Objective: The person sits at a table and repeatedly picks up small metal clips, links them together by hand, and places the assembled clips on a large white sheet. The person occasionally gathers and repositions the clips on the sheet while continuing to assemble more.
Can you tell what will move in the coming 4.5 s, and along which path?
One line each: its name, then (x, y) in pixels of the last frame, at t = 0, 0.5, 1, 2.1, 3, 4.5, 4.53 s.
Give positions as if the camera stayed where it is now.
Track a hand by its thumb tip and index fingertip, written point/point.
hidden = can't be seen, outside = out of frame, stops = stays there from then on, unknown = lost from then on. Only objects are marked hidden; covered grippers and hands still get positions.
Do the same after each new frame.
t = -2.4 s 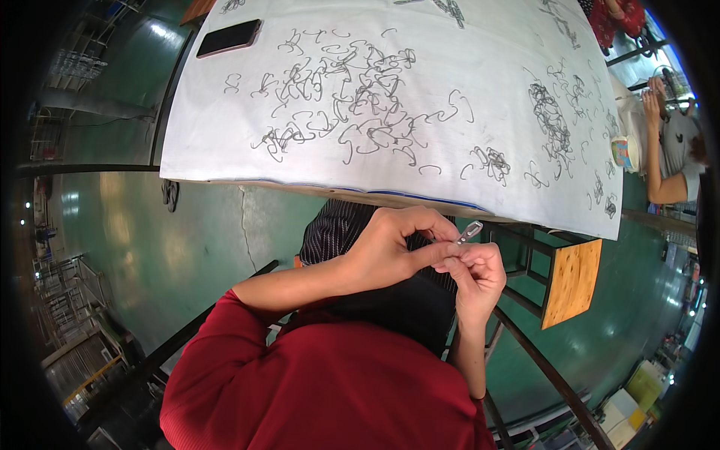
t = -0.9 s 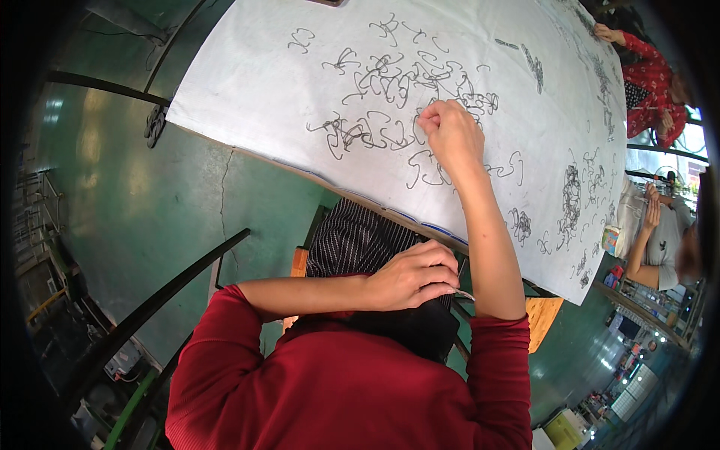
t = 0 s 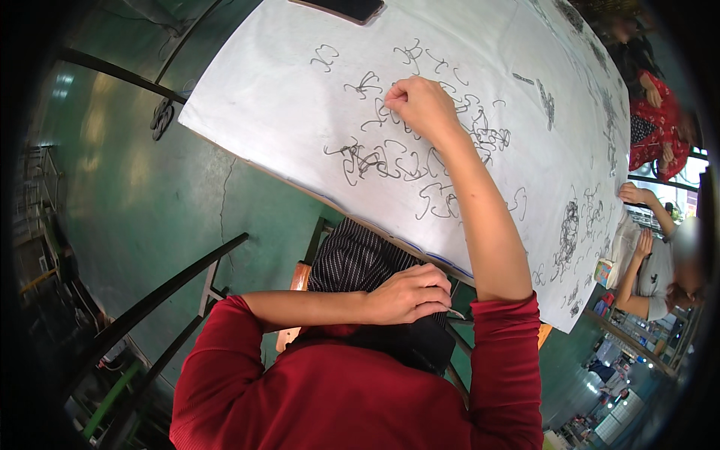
long chain of metal clips and hooks: (456, 314) (458, 314) (483, 325) outside outside hidden hidden
dark wire S-hook: (384, 106) (456, 153) (522, 339) hidden hidden hidden hidden
left hand: (443, 311)/(445, 305) (446, 312)/(447, 306) (471, 322)/(478, 320) (570, 342)/(575, 348) (563, 352)/(563, 356) (437, 271)/(446, 268) (431, 266)/(441, 263)
right hand: (391, 104)/(392, 102) (458, 153)/(457, 158) (523, 346)/(532, 334) unknown

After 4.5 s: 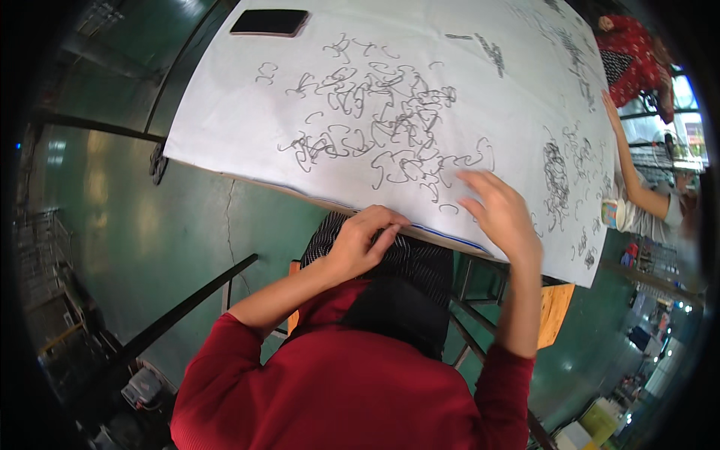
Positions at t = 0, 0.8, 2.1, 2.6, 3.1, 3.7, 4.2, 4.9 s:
chain of metal clips and hooks: hidden hidden (484, 152) (532, 168) (510, 153) (452, 142) (424, 120) (340, 70)
flat silver metal clip: hidden hidden hidden hidden (489, 79) (459, 105) (430, 103) hidden
left hand: (397, 227)/(406, 223) (404, 43)/(412, 39) (470, 162)/(470, 154) (486, 72)/(491, 68) (492, 72)/(490, 73) (462, 105)/(459, 93) (433, 101)/(426, 91) (330, 64)/(333, 56)
right hand: (470, 200)/(470, 177) (347, 141)/(350, 134) (503, 151)/(505, 144) (534, 176)/(557, 175) (508, 159)/(528, 158) (449, 151)/(471, 144) (427, 140)/(440, 130) (414, 130)/(419, 100)

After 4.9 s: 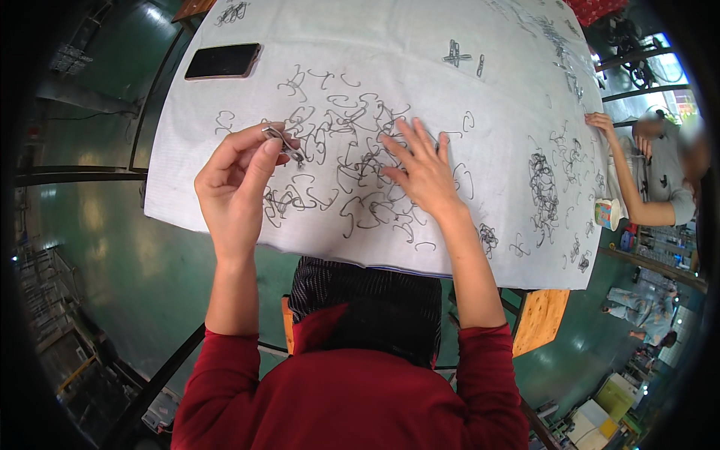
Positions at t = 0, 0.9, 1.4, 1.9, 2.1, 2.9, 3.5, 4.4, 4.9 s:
chain of metal clips and hooks: (285, 145) (261, 153) (263, 155) (261, 167) (259, 170) (249, 186) (278, 181) (526, 172) (512, 181)
flat silver metal clip: hidden hidden hidden hidden hidden hidden hidden (461, 55) (488, 82)
left hand: (272, 142)/(275, 128) (248, 153)/(251, 138) (248, 157)/(252, 142) (246, 168)/(249, 151) (246, 170)/(249, 153) (237, 186)/(239, 170) (271, 183)/(273, 166) (445, 68)/(445, 64) (473, 95)/(471, 87)
right hand: (388, 166)/(392, 132) (446, 130)/(435, 112) (433, 158)/(412, 144) (424, 136)/(408, 124) (407, 129)/(401, 125) (412, 152)/(397, 152) (384, 131)/(388, 127) (548, 182)/(576, 189) (526, 189)/(549, 197)

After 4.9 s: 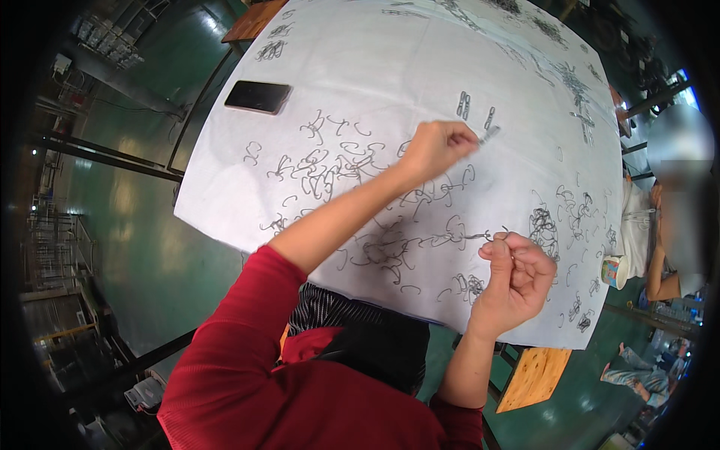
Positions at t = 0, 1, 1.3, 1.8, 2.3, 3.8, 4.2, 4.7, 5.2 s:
chain of metal clips and hooks: (480, 236) (218, 196) (199, 180) (326, 133) (503, 214) (445, 390) (436, 384) (403, 373) (388, 352)
flat silver metal clip: (487, 136) (207, 193) (188, 178) (325, 130) hidden hidden hidden hidden hidden
flat silver metal clip: (489, 118) (489, 118) (489, 118) (489, 118) (489, 118) (449, 400) (438, 389) (394, 376) (377, 353)
dark wire S-hook: hidden (335, 122) (337, 121) (324, 105) hidden hidden hidden hidden hidden
left hand: (471, 149)/(471, 141) (226, 210)/(216, 198) (209, 198)/(198, 187) (314, 165)/(304, 152) (439, 117)/(440, 107) (428, 396)/(439, 390) (419, 391)/(430, 386) (392, 373)/(398, 368) (377, 352)/(379, 347)
right hand: (495, 244)/(517, 253) (354, 130)/(353, 129) (353, 130)/(355, 127) (327, 124)/(373, 85) (576, 235)/(637, 237) (425, 394)/(447, 408) (423, 384)/(440, 397) (430, 316)/(434, 313) (366, 203)/(370, 201)

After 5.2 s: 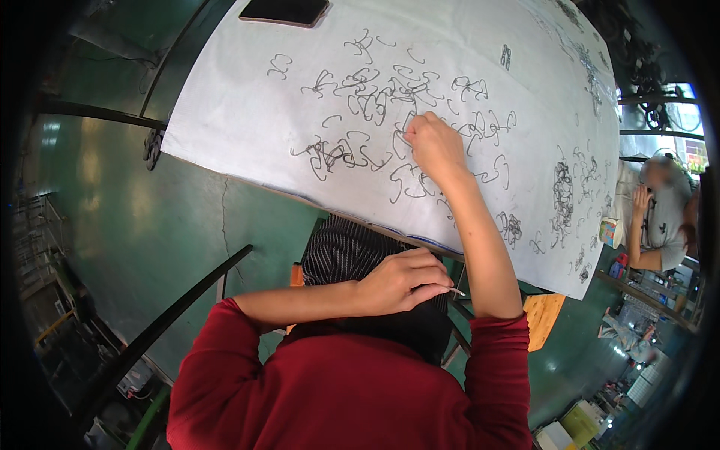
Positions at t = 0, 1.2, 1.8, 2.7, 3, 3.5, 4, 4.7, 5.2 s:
chain of metal clips and hooks: (457, 291) (446, 285) (455, 288) (473, 288) (477, 286) (473, 291) (477, 292) (466, 301) (456, 304)
flat silver metal clip: hidden hidden hidden (493, 51) (483, 53) (494, 271) (484, 288) (466, 301) (456, 304)
dark wire S-hook: hidden (399, 110) (470, 300) hidden hidden hidden hidden hidden hidden
left hand: (444, 293)/(446, 286) (435, 286)/(437, 281) (445, 289)/(452, 284) (489, 57)/(485, 53) (473, 54)/(471, 51) (476, 280)/(480, 274) (470, 299)/(476, 289) (453, 302)/(459, 295) (441, 303)/(446, 295)
right hand: (410, 134)/(414, 132) (394, 116)/(402, 114) (476, 305)/(490, 296) (469, 310)/(489, 317) (471, 304)/(491, 311) (468, 297)/(483, 305) (462, 299)/(475, 304) (460, 182)/(458, 177) (455, 176)/(445, 175)

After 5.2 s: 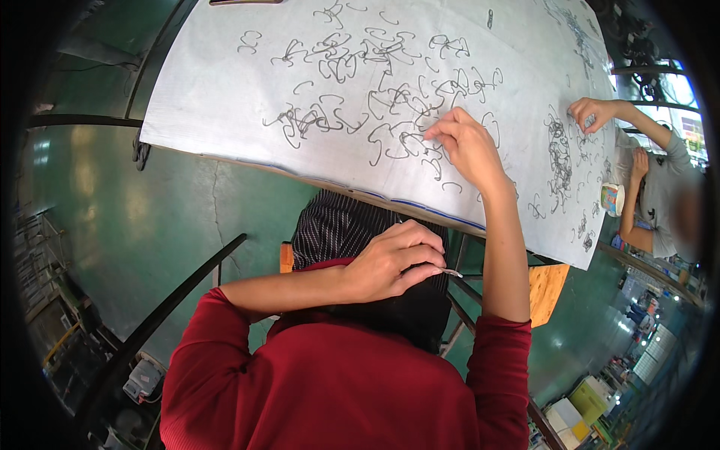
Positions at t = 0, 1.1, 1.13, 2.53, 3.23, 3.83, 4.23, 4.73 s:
chain of metal clips and hooks: (451, 272) (452, 271) (452, 269) (453, 250) (467, 260) (469, 245) (469, 256) (474, 265)
flat silver metal clip: (451, 272) (452, 271) (452, 269) (453, 250) hidden hidden hidden hidden
flat silver metal clip: (489, 19) (489, 19) (489, 19) (489, 19) (489, 19) (515, 52) (508, 240) (492, 267)
dark wire S-hook: hidden (448, 147) (450, 144) (472, 262) hidden hidden hidden hidden
left hand: (434, 273)/(439, 263) (435, 273)/(438, 266) (435, 271)/(438, 264) (439, 255)/(442, 249) (477, 61)/(477, 57) (494, 62)/(492, 59) (476, 246)/(480, 237) (468, 268)/(476, 260)
right hand: (441, 136)/(430, 135) (452, 151)/(457, 147) (454, 153)/(459, 147) (476, 263)/(495, 252) (470, 287)/(489, 293) (464, 269)/(484, 270) (465, 261)/(481, 266) (460, 268)/(474, 273)

